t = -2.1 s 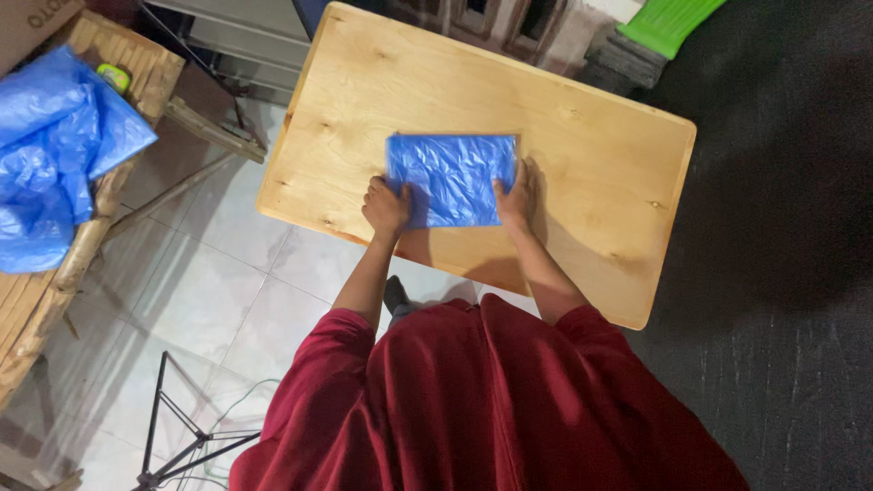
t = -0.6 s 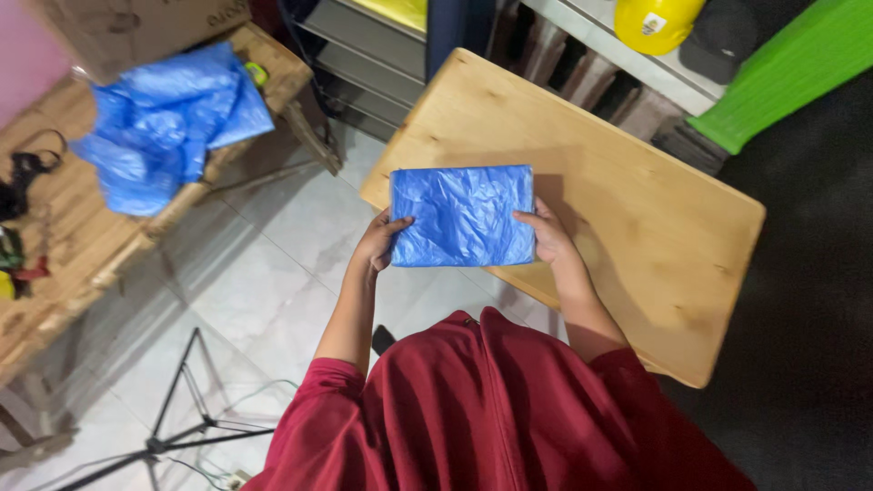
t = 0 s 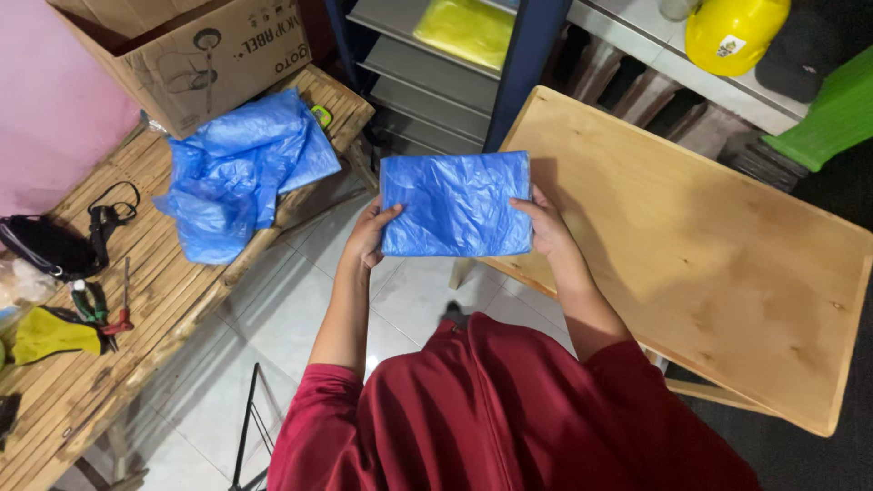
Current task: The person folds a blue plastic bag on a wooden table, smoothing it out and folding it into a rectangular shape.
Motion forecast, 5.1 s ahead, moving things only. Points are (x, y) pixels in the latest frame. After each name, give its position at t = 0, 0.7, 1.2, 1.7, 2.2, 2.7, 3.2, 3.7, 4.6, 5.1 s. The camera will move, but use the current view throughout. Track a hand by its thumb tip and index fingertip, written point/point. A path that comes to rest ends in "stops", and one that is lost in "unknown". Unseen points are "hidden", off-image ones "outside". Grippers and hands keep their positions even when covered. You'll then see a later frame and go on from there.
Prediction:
folded blue plastic bag: (454, 205) (457, 94) (454, 28) outside outside outside outside outside outside outside
left hand: (400, 207)/(403, 191) (402, 114)/(403, 88) (406, 40)/(415, 16) outside outside outside outside outside (363, 56)/(359, 10) (291, 149)/(272, 102)
right hand: (513, 203)/(510, 182) (515, 126)/(539, 90) (506, 87)/(512, 69) (518, 16)/outside outside outside outside outside (412, 52)/(431, 32) (329, 118)/(340, 91)

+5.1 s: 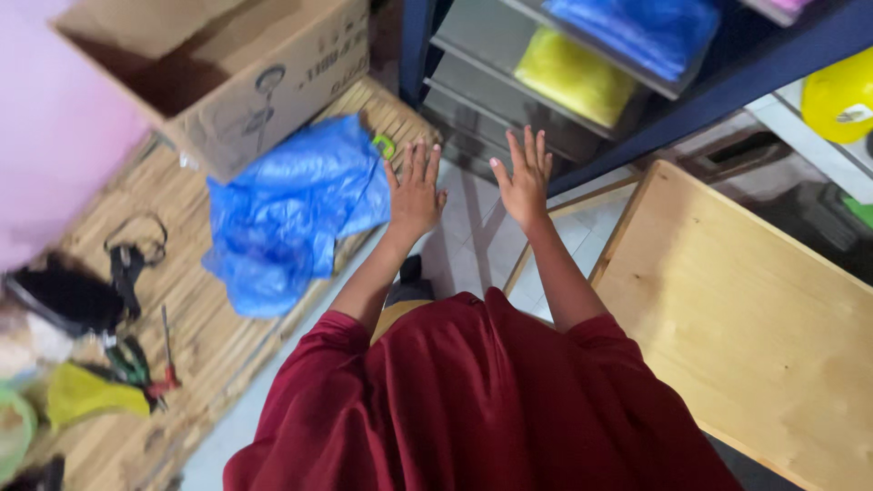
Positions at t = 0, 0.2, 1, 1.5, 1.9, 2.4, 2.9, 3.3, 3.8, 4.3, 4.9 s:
large loose blue plastic bag: (300, 180) (300, 180) (300, 180) (314, 180) (305, 179) (280, 166) (388, 207) (373, 235) (492, 215) (695, 285) (707, 280)
left hand: (446, 195)/(435, 145) (402, 226)/(385, 181) (316, 227)/(300, 188) (318, 221)/(306, 185) (335, 229)/(312, 187) (365, 213)/(301, 172) (329, 167)/(341, 154) (326, 163)/(351, 146) (397, 206)/(404, 193) (570, 268)/(575, 262) (730, 232)/(733, 212)
right hand: (493, 162)/(509, 132) (444, 188)/(455, 158) (362, 203)/(361, 179) (365, 201)/(365, 188) (349, 189)/(344, 182) (390, 166)/(367, 144) (490, 156)/(505, 105) (469, 233)/(462, 192) (598, 195)/(595, 172) (852, 276)/(811, 236) (810, 270)/(813, 261)

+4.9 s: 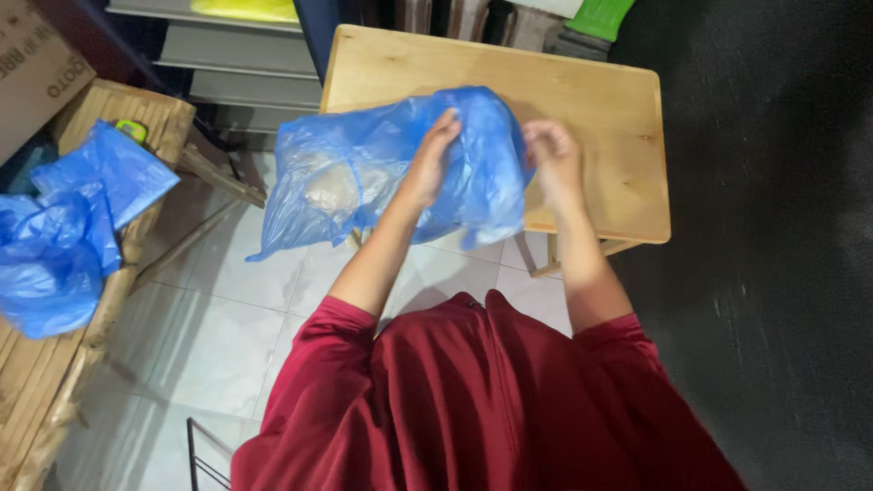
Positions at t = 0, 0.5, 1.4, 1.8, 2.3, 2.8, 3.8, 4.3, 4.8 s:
large loose blue plastic bag: (409, 166) (464, 146) (463, 130) (451, 146) (435, 146) (395, 89) (448, 91) (465, 138) (438, 131)
left hand: (454, 122)/(459, 106) (464, 175)/(449, 137) (502, 162)/(508, 111) (443, 223)/(438, 229) (418, 229)/(392, 206) (314, 46)/(301, 25) (346, 98)/(341, 74) (317, 165)/(307, 141) (461, 237)/(452, 191)
right hand: (524, 133)/(527, 125) (624, 78)/(620, 68) (532, 161)/(592, 97) (555, 153)/(553, 135) (539, 138)/(542, 124) (609, 49)/(607, 34) (576, 156)/(577, 137) (517, 244)/(522, 230) (466, 237)/(453, 194)

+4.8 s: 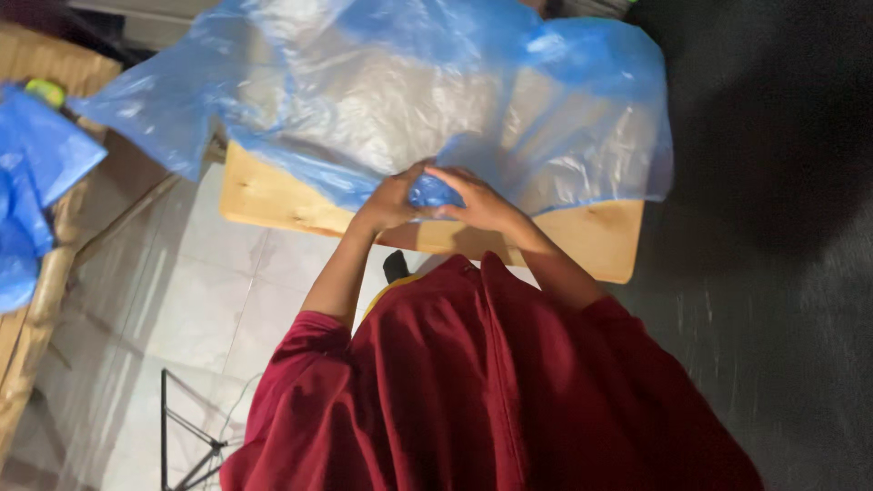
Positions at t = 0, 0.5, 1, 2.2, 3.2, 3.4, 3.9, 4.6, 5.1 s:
large loose blue plastic bag: (416, 102) (418, 95) (410, 102) hidden (431, 80) (436, 91) (425, 105) (423, 105) (397, 112)
left hand: (440, 215)/(429, 165) (379, 184)/(377, 179) (355, 208)/(341, 194) unknown
right hand: (444, 214)/(431, 168) (559, 194)/(576, 165) (578, 204)/(571, 196) unknown

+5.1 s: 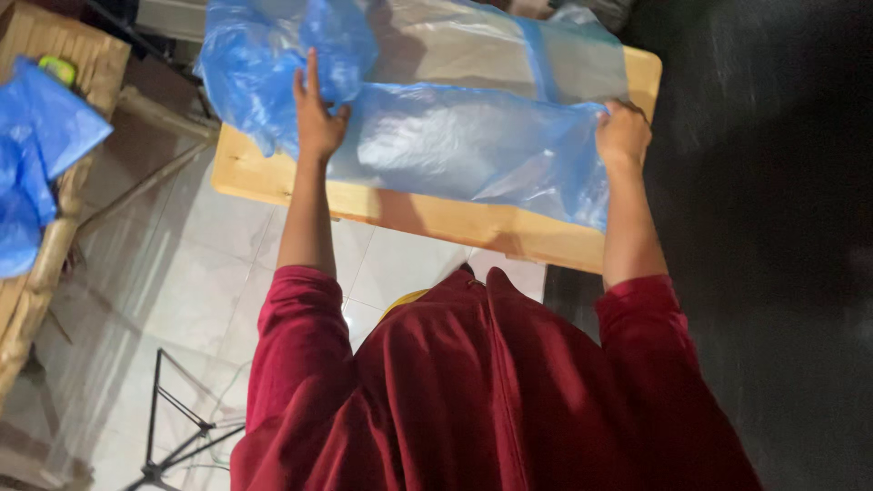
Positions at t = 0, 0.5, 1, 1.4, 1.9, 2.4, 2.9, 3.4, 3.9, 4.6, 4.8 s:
large loose blue plastic bag: (423, 106) (423, 117) (422, 130) (392, 133) (375, 130) (395, 133) (425, 129) (401, 120) (380, 116) (382, 121) (389, 121)
left hand: (338, 108)/(308, 55) (259, 169)/(262, 167) (228, 151)/(249, 151) (136, 119)/(92, 100) (168, 134)/(123, 121) (260, 186)/(253, 163) (225, 153)/(205, 121) (418, 180)/(424, 148) (441, 167)/(429, 133) stops
right hand: (602, 115)/(607, 108) (534, 116)/(544, 73) (343, 188)/(326, 158) (338, 185)/(326, 157) (339, 176)/(327, 149) (388, 140)/(363, 120) (464, 153)/(452, 137) (589, 173)/(603, 160) (557, 206)/(557, 195) (593, 201)/(591, 187) (626, 218)/(617, 204)

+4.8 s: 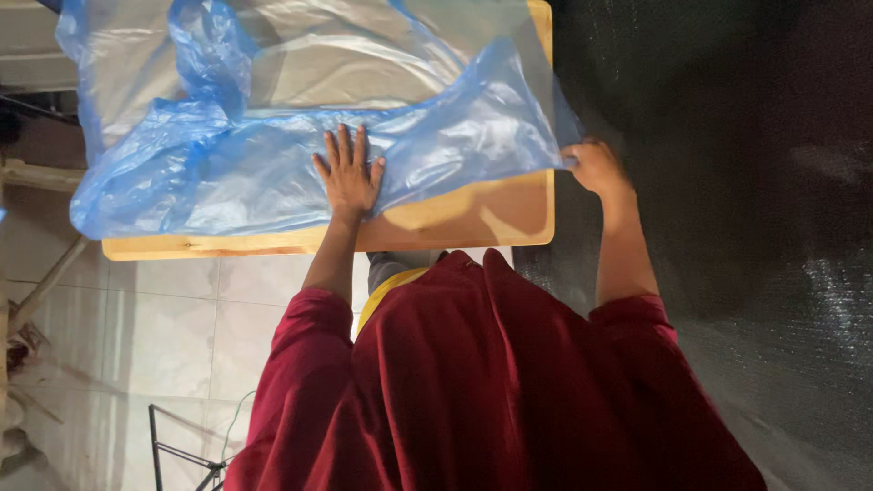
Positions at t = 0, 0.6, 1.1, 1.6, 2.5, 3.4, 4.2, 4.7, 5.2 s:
large loose blue plastic bag: (314, 120) (329, 129) (327, 118) (318, 115) (329, 122) (321, 132) (324, 126) (338, 120) (305, 112)
left hand: (383, 159)/(359, 127) (362, 152)/(351, 108) (321, 118)/(326, 103) (334, 115)/(326, 82) (394, 157)/(373, 125) (303, 165)/(287, 142) (148, 205)/(124, 183) (176, 168)/(159, 135) (124, 171)/(103, 143)
right hand: (571, 165)/(560, 153) (548, 120)/(549, 114) (540, 108)/(542, 86) (533, 85)/(547, 58) (572, 156)/(575, 148) (446, 149)/(444, 132) (359, 128)/(358, 114) (293, 38)/(296, 27) outside

